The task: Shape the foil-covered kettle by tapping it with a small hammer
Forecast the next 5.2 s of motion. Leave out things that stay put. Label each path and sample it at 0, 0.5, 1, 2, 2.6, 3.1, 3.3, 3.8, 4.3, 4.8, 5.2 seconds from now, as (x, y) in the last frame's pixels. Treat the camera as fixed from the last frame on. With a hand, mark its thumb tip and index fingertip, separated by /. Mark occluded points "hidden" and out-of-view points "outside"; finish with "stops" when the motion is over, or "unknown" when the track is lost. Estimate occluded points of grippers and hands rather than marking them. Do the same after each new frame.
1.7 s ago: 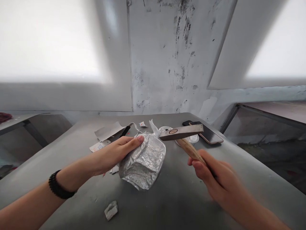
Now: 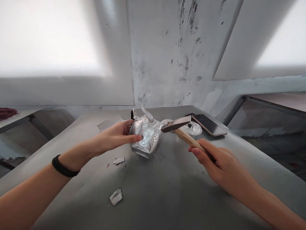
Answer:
silver foil-covered kettle: (146, 135) (145, 136) (143, 137) (146, 150) (147, 149) (141, 156) (142, 154) (144, 149) (134, 153) (139, 150) (141, 152)
small wooden-handled hammer: (183, 135) (181, 138) (178, 137) (185, 138) (205, 120) (195, 122) (193, 125) (192, 124) (193, 122) (180, 140) (182, 139)
left hand: (144, 138)/(142, 135) (141, 149)/(142, 129) (136, 151)/(141, 130) (151, 145)/(146, 140) (144, 149)/(147, 139) (122, 163)/(140, 144) unknown
right hand: (192, 151)/(192, 157) (191, 152)/(191, 159) (189, 153)/(189, 160) (195, 154)/(196, 154) (207, 138)/(208, 143) (200, 140)/(200, 144) (198, 140)/(200, 145) (199, 139)/(197, 145) (201, 138)/(201, 139) (189, 150)/(194, 149) (191, 150)/(195, 148)

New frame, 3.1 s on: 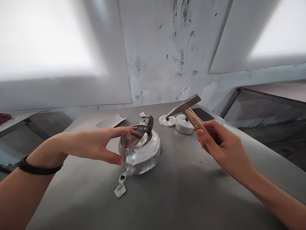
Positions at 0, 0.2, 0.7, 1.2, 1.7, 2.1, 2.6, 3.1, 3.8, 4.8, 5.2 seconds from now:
silver foil-covered kettle: (141, 151) (142, 149) (144, 145) (135, 149) (139, 146) (142, 148) (142, 145) (128, 154) hidden (136, 145) (138, 141)
small wooden-handled hammer: (191, 116) (189, 118) (188, 118) (190, 116) (178, 133) (180, 132) (181, 130) (183, 130) (184, 131) (173, 139) (172, 143)
right hand: (196, 132)/(197, 136) (195, 133)/(197, 137) (196, 131)/(194, 137) (197, 130)/(197, 131) (187, 143)/(191, 141) (188, 142)/(192, 140) (190, 141)/(194, 139) (190, 142)/(195, 140) (190, 142)/(195, 140) (183, 149)/(183, 146) (182, 152)/(179, 148)

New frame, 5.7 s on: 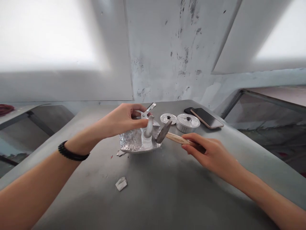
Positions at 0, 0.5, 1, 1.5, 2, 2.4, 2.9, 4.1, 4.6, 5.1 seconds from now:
silver foil-covered kettle: (140, 137) (143, 132) (143, 130) (140, 131) (139, 138) stops
small wooden-handled hammer: (173, 137) (185, 123) (198, 120) (186, 120) (185, 119) (171, 131) (182, 121) (179, 122) (171, 133) (170, 134)
left hand: (153, 122)/(151, 121) (155, 120)/(154, 117) (153, 116)/(151, 115) (149, 115)/(149, 113) (150, 113)/(147, 119) (145, 110)/(147, 121) (146, 112)/(148, 122) stops
right hand: (182, 144)/(181, 142) (190, 134)/(190, 133) (198, 133)/(198, 130) (190, 136)/(186, 136) (194, 137)/(190, 137) (185, 142)/(184, 146) (191, 138)/(183, 144) (188, 137)/(183, 148) (184, 140)/(182, 154) (184, 142)/(183, 154)

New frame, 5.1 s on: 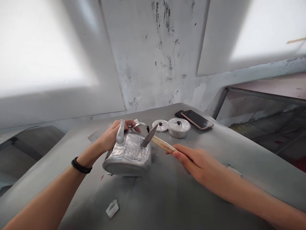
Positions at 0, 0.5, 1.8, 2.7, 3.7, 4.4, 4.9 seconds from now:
silver foil-covered kettle: (128, 153) (129, 153) (141, 141) (141, 141) (139, 141) stops
small wooden-handled hammer: (161, 143) (172, 129) (168, 134) (173, 131) (167, 137) (166, 139) (169, 137)
left hand: (133, 126)/(138, 135) (134, 125)/(139, 135) (130, 122)/(137, 125) (129, 124)/(137, 127) (129, 124)/(135, 127) (128, 123)/(134, 126) (127, 123)/(132, 127)
right hand: (175, 150)/(177, 163) (181, 147)/(174, 153) (183, 143)/(178, 144) (185, 143)/(183, 150) (182, 146)/(182, 152) (179, 149)/(183, 159) (184, 148)/(180, 150)

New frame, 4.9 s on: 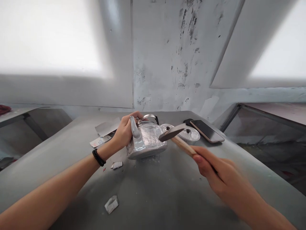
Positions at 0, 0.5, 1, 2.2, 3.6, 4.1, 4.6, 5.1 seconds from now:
small wooden-handled hammer: (180, 142) (200, 132) (179, 141) (188, 134) (177, 143) (198, 131) (178, 142) (191, 132)
right hand: (195, 157)/(189, 157) (203, 151)/(192, 154) (196, 152)/(191, 159) (195, 152)/(191, 160) (191, 155)/(191, 166) (200, 149)/(191, 154) (190, 153)/(190, 164) (198, 149)/(190, 155)

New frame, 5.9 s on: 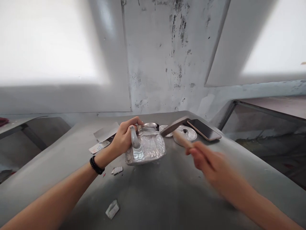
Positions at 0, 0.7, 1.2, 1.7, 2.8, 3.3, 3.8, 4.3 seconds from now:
silver foil-covered kettle: (145, 145) (145, 146) (145, 146) (143, 147) (127, 162) stops
small wooden-handled hammer: (180, 137) (191, 131) (178, 139) (197, 130) (169, 164) (174, 160) (187, 157) (163, 165)
left hand: (137, 126)/(140, 132) (138, 124)/(139, 132) (137, 126)/(139, 132) (141, 126)/(140, 134) (144, 126)/(139, 142) (144, 126)/(139, 142) (144, 126)/(138, 141) (146, 127)/(136, 142)
right hand: (191, 149)/(188, 159) (195, 148)/(191, 155) (190, 151)/(191, 161) (203, 144)/(199, 151) (181, 172)/(180, 174) (185, 171)/(181, 177) (186, 171)/(183, 177) (179, 175)/(185, 186)

